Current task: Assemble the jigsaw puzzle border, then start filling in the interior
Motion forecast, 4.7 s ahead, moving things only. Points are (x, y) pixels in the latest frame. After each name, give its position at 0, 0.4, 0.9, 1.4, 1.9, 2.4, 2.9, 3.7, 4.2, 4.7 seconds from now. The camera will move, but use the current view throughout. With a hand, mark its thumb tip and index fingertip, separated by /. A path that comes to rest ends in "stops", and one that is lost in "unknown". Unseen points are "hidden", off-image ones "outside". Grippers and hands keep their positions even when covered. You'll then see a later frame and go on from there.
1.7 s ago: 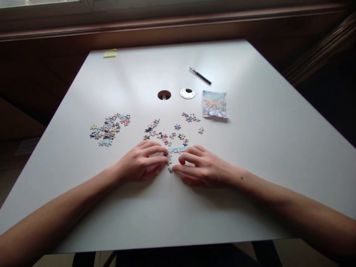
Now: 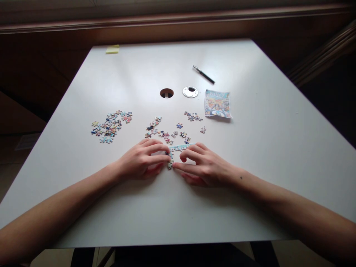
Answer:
left hand: (162, 164)/(170, 161) (162, 164)/(171, 162) (166, 165)/(169, 161) (160, 163)/(166, 161) (157, 158)/(160, 157) (158, 157)/(160, 157) (152, 157)/(154, 160) (151, 162)/(151, 162) (152, 162)/(153, 163) unknown
right hand: (184, 172)/(175, 166) (183, 172)/(175, 166) (182, 172)/(176, 166) (208, 131)/(204, 133) (207, 134)/(202, 129) (208, 133)/(203, 128) (209, 132)/(204, 128) (209, 133)/(207, 131) stops

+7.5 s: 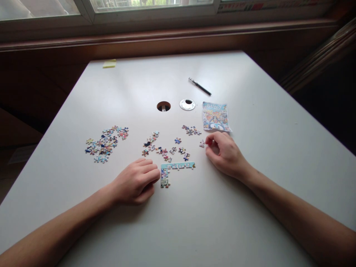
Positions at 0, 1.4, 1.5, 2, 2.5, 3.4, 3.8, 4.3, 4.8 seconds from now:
black and white puzzle piece: (182, 151) (184, 148) (184, 148) (185, 142) (187, 146) (201, 148) (201, 147) (190, 168) (173, 197)
dark blue puzzle piece: (186, 156) hidden hidden hidden (195, 154) (208, 150) (208, 150) (211, 147) (215, 144)
left hand: (149, 184)/(150, 187) (155, 171)/(163, 154) (155, 171)/(163, 154) (154, 170)/(163, 156) (154, 170)/(164, 157) (153, 170)/(163, 157) (153, 171)/(164, 157) (156, 174)/(166, 168) (172, 204)/(176, 209)
right hand: (208, 148)/(208, 146) (199, 167)/(190, 157) (199, 167)/(190, 156) (200, 158)/(187, 150) (202, 157)/(189, 151) (205, 152)/(197, 146) (205, 151)/(197, 145) (201, 161)/(195, 159) (180, 203)/(176, 204)

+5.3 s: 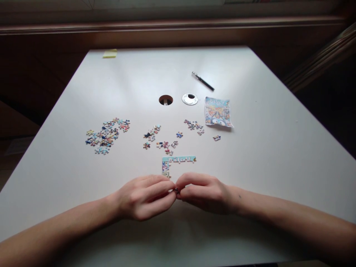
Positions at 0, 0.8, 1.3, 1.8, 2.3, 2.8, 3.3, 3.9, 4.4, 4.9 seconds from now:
black and white puzzle piece: (176, 189) (168, 182) (167, 182) (167, 182) (168, 179) stops
reddish puzzle edge piece: (169, 152) (169, 152) (169, 152) (169, 152) (169, 152) (169, 152) (169, 152) (162, 151) (158, 157) (155, 162)
left hand: (169, 197)/(175, 198) (162, 188)/(166, 187) (161, 186)/(166, 185) (161, 186)/(167, 184) (161, 183)/(164, 167) (162, 180)/(167, 166) (162, 181)/(167, 166) (157, 174)/(165, 157) (154, 167)/(160, 159) (153, 165)/(157, 161)
right hand: (184, 199)/(180, 203) (182, 193)/(171, 184) (182, 192)/(170, 183) (182, 192)/(170, 182) (196, 163)/(192, 161) (195, 158)/(191, 160) stops

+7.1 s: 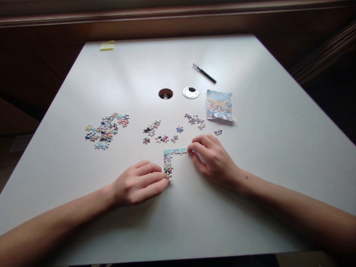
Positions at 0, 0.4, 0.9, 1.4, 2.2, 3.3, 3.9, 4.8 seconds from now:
left hand: (162, 185)/(167, 185) (162, 183)/(168, 184) (163, 182)/(169, 182) (165, 183)/(169, 183) (162, 176)/(170, 158) stops

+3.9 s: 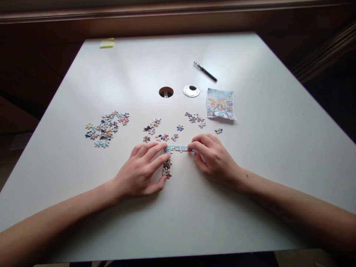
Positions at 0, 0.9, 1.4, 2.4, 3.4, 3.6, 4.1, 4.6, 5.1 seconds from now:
left hand: (163, 175)/(170, 158) (162, 175)/(171, 159) (163, 175)/(170, 159) (163, 175)/(171, 159) (163, 175)/(170, 157) (163, 174)/(170, 157) (162, 175)/(168, 158) (158, 223)/(167, 230) (160, 180)/(170, 183)
right hand: (198, 153)/(190, 153) (197, 154)/(190, 154) (197, 154)/(190, 154) (197, 154)/(191, 154) (197, 154)/(190, 154) (198, 153)/(190, 153) (197, 151)/(190, 152) (201, 148)/(196, 148) (200, 149)/(195, 148)

